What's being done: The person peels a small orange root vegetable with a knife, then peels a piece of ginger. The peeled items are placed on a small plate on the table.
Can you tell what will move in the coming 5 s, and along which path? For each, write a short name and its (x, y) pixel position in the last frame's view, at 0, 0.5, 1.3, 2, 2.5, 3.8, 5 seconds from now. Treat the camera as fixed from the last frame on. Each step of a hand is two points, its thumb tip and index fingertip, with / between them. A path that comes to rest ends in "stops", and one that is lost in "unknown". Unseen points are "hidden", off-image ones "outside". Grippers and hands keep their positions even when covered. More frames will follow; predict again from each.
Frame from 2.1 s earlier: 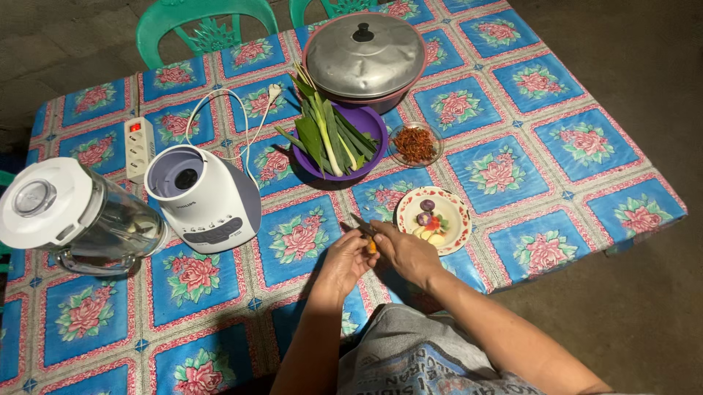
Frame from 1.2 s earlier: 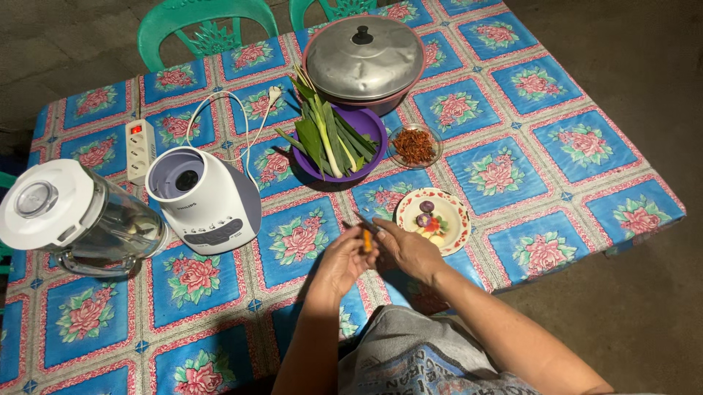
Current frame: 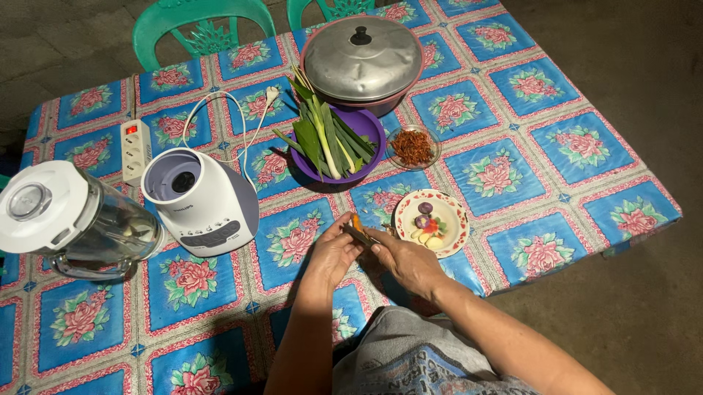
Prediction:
small orange turmeric root: (356, 224) (359, 223) (362, 227) (357, 236) (367, 250) (346, 229) (344, 233)
kitchen knife: (364, 238) (363, 233) (364, 234) (365, 242) (363, 236) (361, 245) (360, 216)
left hand: (351, 233)/(352, 214) (358, 234)/(356, 217) (361, 237)/(362, 226) (351, 238)/(352, 225) (359, 244)/(364, 233) (343, 238)/(343, 221) (346, 241)/(346, 229)
right hand: (374, 248)/(367, 228) (375, 244)/(370, 225) (375, 246)/(371, 228) (376, 254)/(372, 237) (374, 246)/(368, 229) (373, 257)/(366, 236) (368, 229)/(374, 208)

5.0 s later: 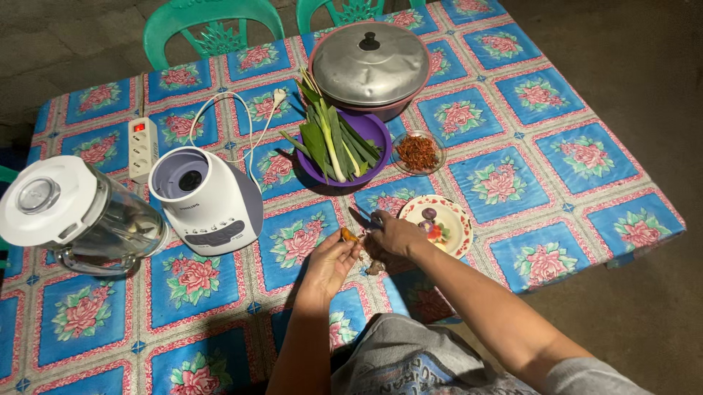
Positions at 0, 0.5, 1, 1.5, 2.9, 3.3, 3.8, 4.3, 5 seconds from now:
small orange turmeric root: (348, 236) (340, 242) (354, 231) (355, 234) (362, 238) stops
kitchen knife: (365, 219) (364, 235) (373, 249) (370, 251) (369, 252) (371, 243) stops
left hand: (350, 244)/(351, 232) (343, 250)/(342, 236) (358, 244)/(351, 223) (357, 246)/(353, 226) (362, 250)/(361, 227) (366, 249)/(368, 232) (366, 248)/(368, 229) stops
right hand: (373, 232)/(379, 212) (386, 253)/(380, 235) (386, 261)/(382, 245) (382, 263)/(378, 248) (379, 263)/(372, 245) (381, 254)/(376, 237) stops

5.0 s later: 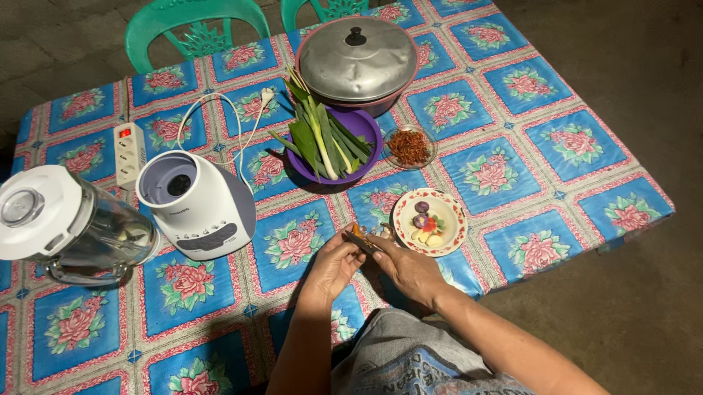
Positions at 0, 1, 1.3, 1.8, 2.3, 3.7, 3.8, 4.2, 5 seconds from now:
small orange turmeric root: (357, 232) (367, 246) (356, 229) (358, 236) (369, 247) (346, 230) (346, 230) (361, 235) (351, 229)
left hand: (356, 244)/(355, 226) (367, 251)/(371, 234) (355, 244)/(352, 224) (358, 245)/(360, 226) (367, 251)/(371, 234) (344, 240)/(339, 222) (344, 240)/(341, 224) (357, 242)/(358, 229) (350, 243)/(347, 223)

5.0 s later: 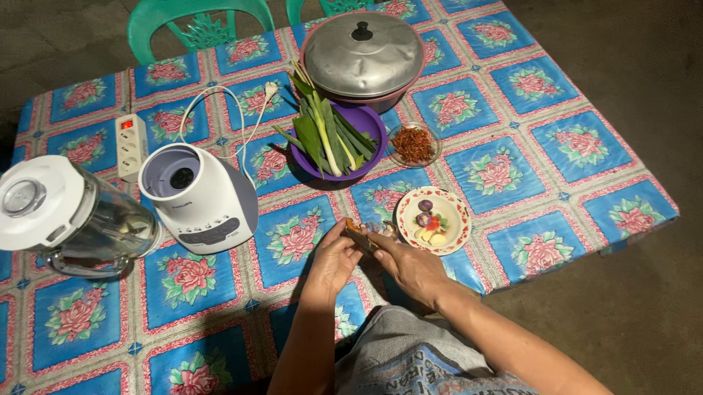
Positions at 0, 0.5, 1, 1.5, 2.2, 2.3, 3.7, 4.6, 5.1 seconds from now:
small orange turmeric root: (351, 226) (351, 229) (362, 233) (358, 231) (352, 238) (357, 239) (352, 228) (366, 248) (364, 247)
left hand: (350, 240)/(347, 220) (346, 236)/(346, 220) (359, 237)/(358, 226) (357, 236)/(356, 227) (358, 247)/(354, 234) (354, 244)/(347, 232) (352, 244)/(352, 219) (364, 248)/(367, 229) (362, 252)/(368, 235)
right hand: (379, 255)/(370, 234) (377, 258)/(371, 238) (377, 250)/(372, 231) (374, 249)/(368, 231) (364, 241)/(369, 237) (367, 235)/(366, 224) (371, 252)/(366, 230) (373, 247)/(370, 228) (374, 246)/(372, 230)

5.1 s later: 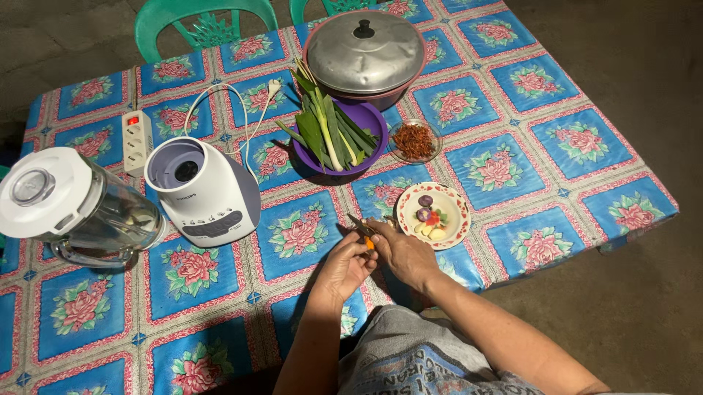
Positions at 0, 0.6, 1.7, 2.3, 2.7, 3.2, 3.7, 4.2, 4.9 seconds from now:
small orange turmeric root: (368, 242) (359, 229) (357, 231) (367, 243) (366, 245) (354, 230) (351, 228) (345, 221) (359, 233)
kitchen knife: (362, 227) (366, 242) (366, 240) (365, 232) (362, 230) (366, 244) (364, 235) (362, 238) (361, 226)
left hand: (366, 247)/(371, 231) (357, 241)/(357, 220) (354, 242)/(357, 222) (363, 240)/(366, 229) (362, 244)/(367, 234) (351, 240)/(353, 221) (351, 237)/(353, 221) (341, 226)/(343, 214) (354, 230)/(354, 223)

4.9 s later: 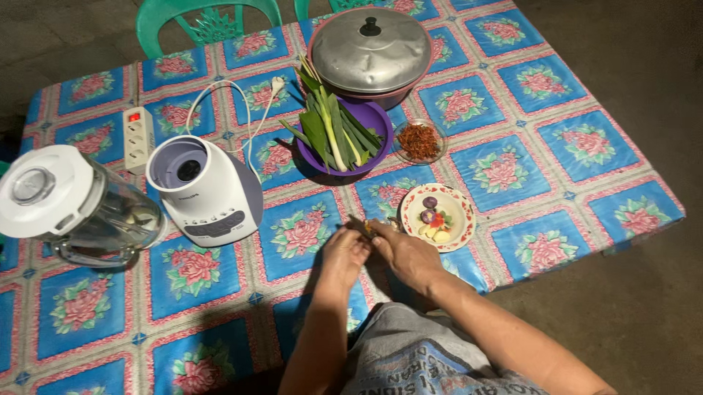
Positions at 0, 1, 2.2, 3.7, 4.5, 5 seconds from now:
small orange turmeric root: (361, 234) (353, 221) (374, 239) (371, 248) (368, 251) (360, 243)
left hand: (357, 230)/(356, 224) (350, 230)/(345, 214) (368, 236)/(372, 224) (365, 242)/(370, 234) (367, 247)/(370, 236) (355, 245)/(351, 227)

